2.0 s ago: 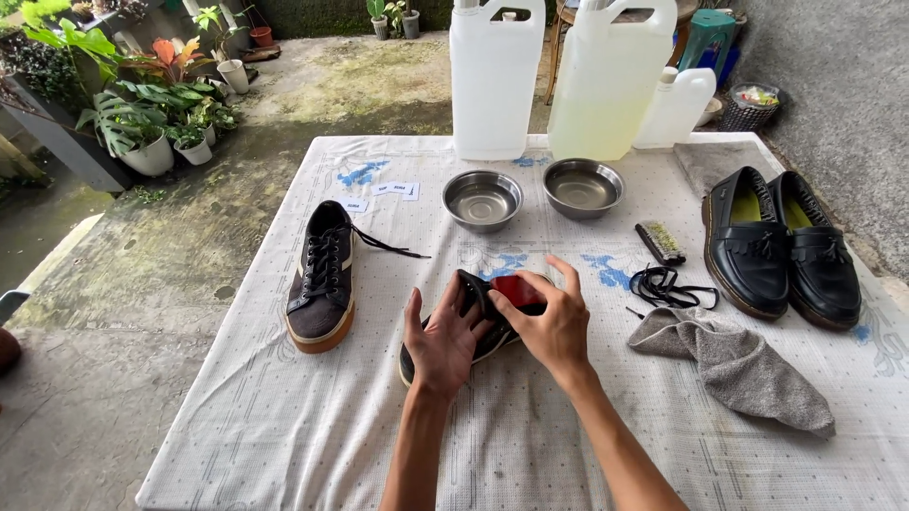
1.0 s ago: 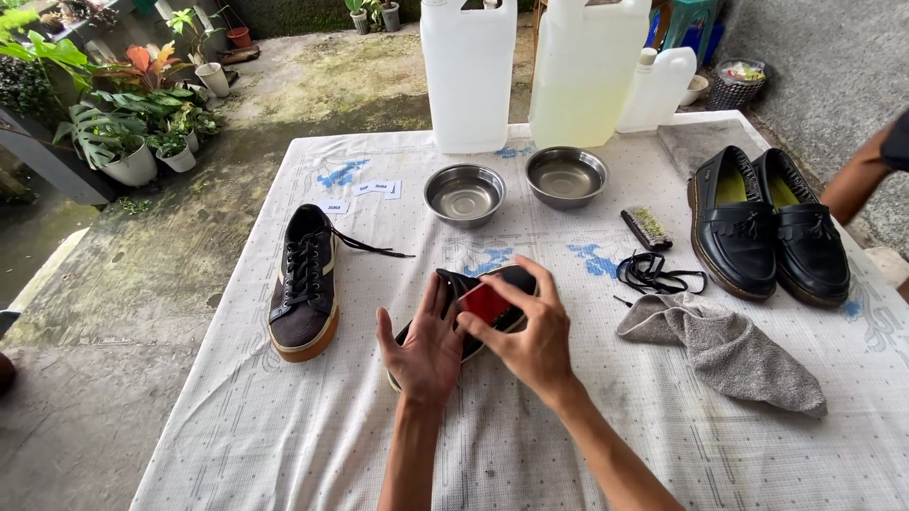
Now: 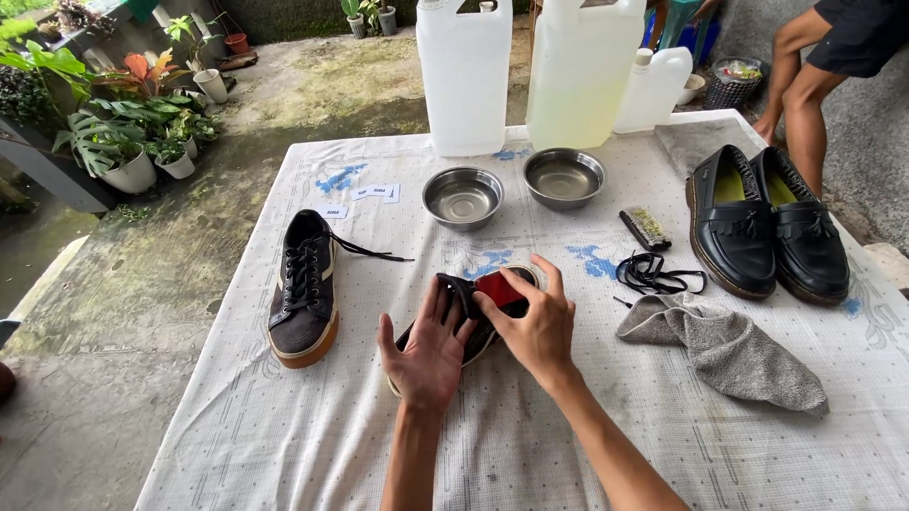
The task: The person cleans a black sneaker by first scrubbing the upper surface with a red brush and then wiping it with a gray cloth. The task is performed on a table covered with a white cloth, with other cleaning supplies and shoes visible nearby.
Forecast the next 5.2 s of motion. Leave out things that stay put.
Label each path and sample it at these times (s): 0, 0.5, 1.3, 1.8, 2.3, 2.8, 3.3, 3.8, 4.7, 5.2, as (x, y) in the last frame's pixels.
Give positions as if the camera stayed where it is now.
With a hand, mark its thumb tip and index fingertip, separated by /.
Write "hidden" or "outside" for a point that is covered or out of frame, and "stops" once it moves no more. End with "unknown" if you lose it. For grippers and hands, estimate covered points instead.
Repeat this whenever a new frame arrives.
red shoe brush: (500, 290) (481, 291) (524, 277) (501, 275) (487, 280) (481, 285) (481, 293) (512, 279) (535, 271) (495, 297)
left hand: (379, 319)/(436, 279) (386, 320)/(436, 283) (461, 298)/(461, 285) (460, 278)/(468, 295) (453, 315)/(452, 348) (456, 319)/(451, 352) (451, 320)/(451, 353) (444, 318)/(450, 349) (486, 341)/(479, 316) (492, 345)/(500, 341)
right hand: (472, 299)/(502, 273) (456, 296)/(477, 275) (496, 293)/(518, 267) (473, 286)/(498, 264) (463, 293)/(485, 267) (456, 298)/(476, 271) (457, 313)/(478, 281) (484, 293)/(506, 268) (510, 285)/(536, 254) (473, 322)/(488, 283)

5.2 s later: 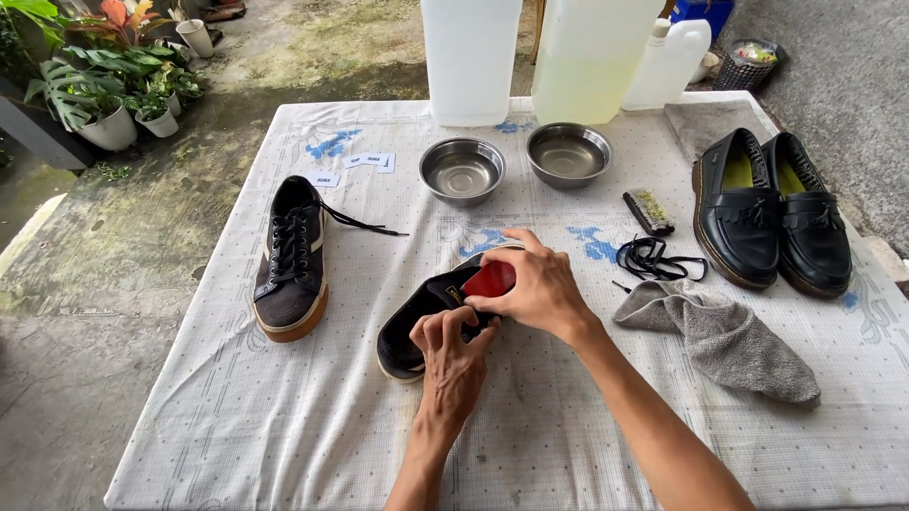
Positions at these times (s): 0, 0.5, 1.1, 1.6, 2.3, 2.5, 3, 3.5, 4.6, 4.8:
black sneaker without laces: (449, 311) (449, 308) (450, 311) (449, 309) (454, 309) (454, 309) (454, 307) (458, 305) (468, 304) (466, 307)
red shoe brush: (491, 280) (489, 286) (503, 269) (511, 269) (543, 246) (515, 279) (541, 247) (579, 335) (579, 348) (579, 348)
left hand: (486, 329)/(495, 326) (473, 337)/(490, 338) (479, 337)/(495, 328) (481, 334)/(497, 328) (483, 339)/(499, 341) (489, 336)/(498, 339) (480, 338)/(499, 335) (483, 321)/(487, 302) (485, 332)/(465, 274) (484, 329)/(464, 273)
right hand: (467, 305)/(484, 265) (467, 315)/(476, 266) (478, 304)/(491, 254) (486, 298)/(503, 255) (519, 285)/(533, 232) (501, 319)/(500, 270) (529, 271)/(553, 235) (579, 367)/(584, 323) (543, 307)/(536, 266) (657, 330)/(670, 289)

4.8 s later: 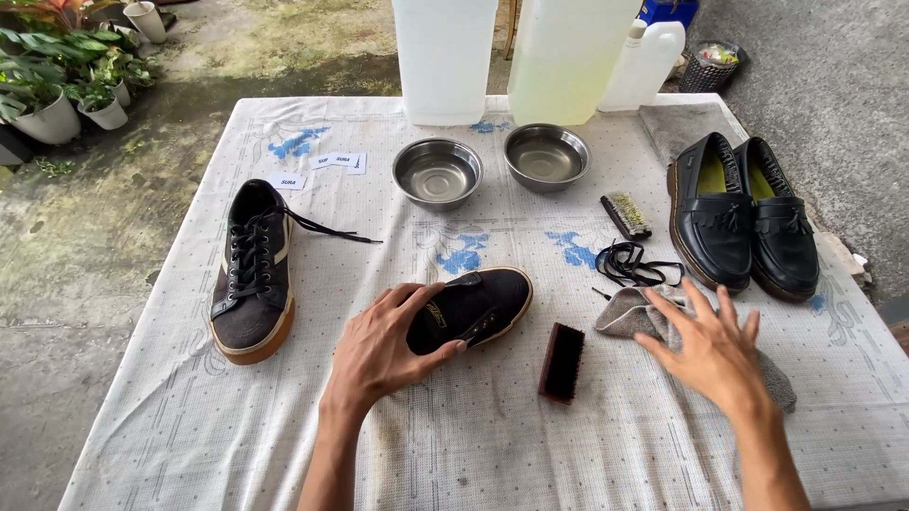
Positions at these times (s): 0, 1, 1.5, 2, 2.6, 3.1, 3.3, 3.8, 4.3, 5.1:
gray cloth: (696, 341) (533, 273) (536, 269) (544, 287) (546, 287) (538, 276) (558, 282) (531, 277) (519, 285) (550, 269)
left hand: (465, 348)/(442, 286) (464, 327)/(465, 284) (462, 330)/(465, 285) (460, 326)/(461, 288) (463, 330)/(462, 289) (464, 332)/(463, 289) (464, 331)/(462, 288) (466, 332)/(462, 289) stops
right hand: (638, 337)/(650, 294) (503, 303)/(486, 287) (526, 272)/(506, 260) (536, 321)/(528, 317) (525, 321)/(506, 309) (497, 297)/(476, 278) (529, 289)/(514, 281) (494, 290)/(479, 279) (499, 321)/(483, 302) (561, 281)/(545, 267)

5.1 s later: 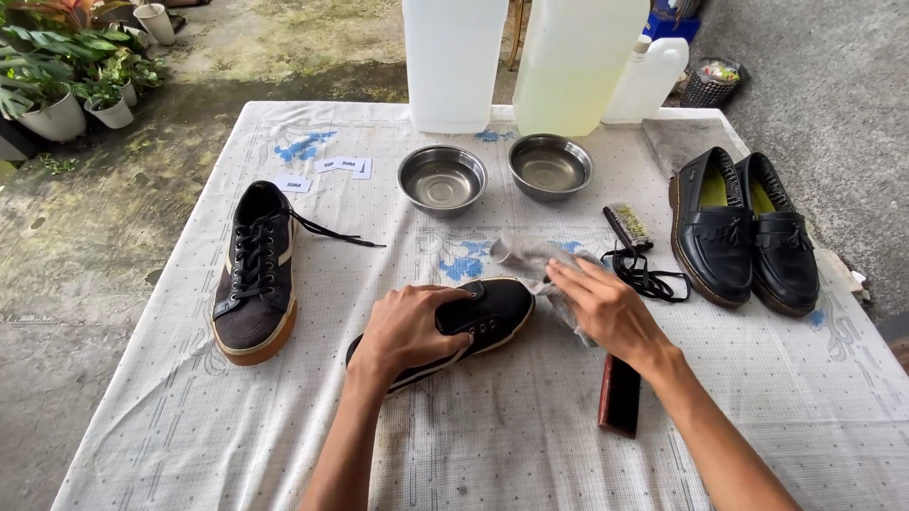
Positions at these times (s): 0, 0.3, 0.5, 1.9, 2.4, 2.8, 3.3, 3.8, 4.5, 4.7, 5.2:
black sneaker without laces: (445, 332) (443, 334) (445, 332) (436, 340) (435, 336) (443, 318) (467, 307) (419, 355) (400, 360) stops
gray cloth: (554, 280) (540, 304) (575, 285) (510, 308) (546, 299) (548, 315) (592, 312) (506, 340) (408, 334) (422, 337) (446, 404)
left hand: (475, 342)/(468, 297) (475, 341)/(468, 298) (476, 342)/(471, 298) (463, 340)/(465, 296) (438, 333)/(427, 303) (506, 323)/(465, 254) (478, 352)/(483, 249) (431, 358)/(445, 304) (363, 282)/(400, 326) (361, 276)/(360, 301) (407, 372)/(436, 305)
right hand: (564, 292)/(548, 278) (525, 340)/(509, 322) (571, 307)/(557, 284) (492, 323)/(502, 319) (543, 305)/(551, 311) (544, 320)/(558, 341) (612, 271)/(581, 299) (529, 339)/(542, 361) (407, 370)/(385, 322) (423, 392)/(398, 362) (470, 423)/(447, 388)

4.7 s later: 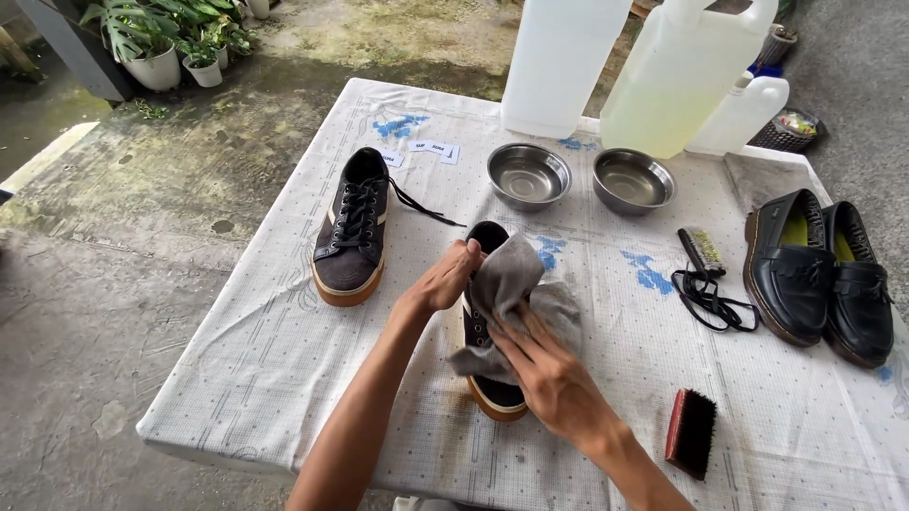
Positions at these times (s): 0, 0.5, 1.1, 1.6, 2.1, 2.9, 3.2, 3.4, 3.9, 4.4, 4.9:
gray cloth: (517, 308) (542, 368) (540, 368) (526, 351) (519, 329) (530, 344) (546, 372) (522, 334) (537, 355) (541, 366) (533, 341)
left hand: (475, 242)/(460, 267) (507, 334)/(534, 282) (455, 332)/(529, 275) (468, 323)/(536, 276) (466, 324)/(532, 276) (474, 324)/(528, 276) (475, 325)/(528, 277) (475, 331)/(528, 278) (472, 333)/(525, 271) (477, 332)/(527, 275) (495, 315)/(524, 264)
right hand: (509, 359)/(494, 326) (564, 389)/(542, 355) (560, 395)/(540, 376) (511, 391)/(492, 368) (496, 359)/(491, 333) (512, 380)/(506, 342) (558, 410)/(545, 373) (515, 357)/(522, 333) (532, 371)/(532, 358) (529, 381)/(502, 356) (535, 353)/(518, 304)

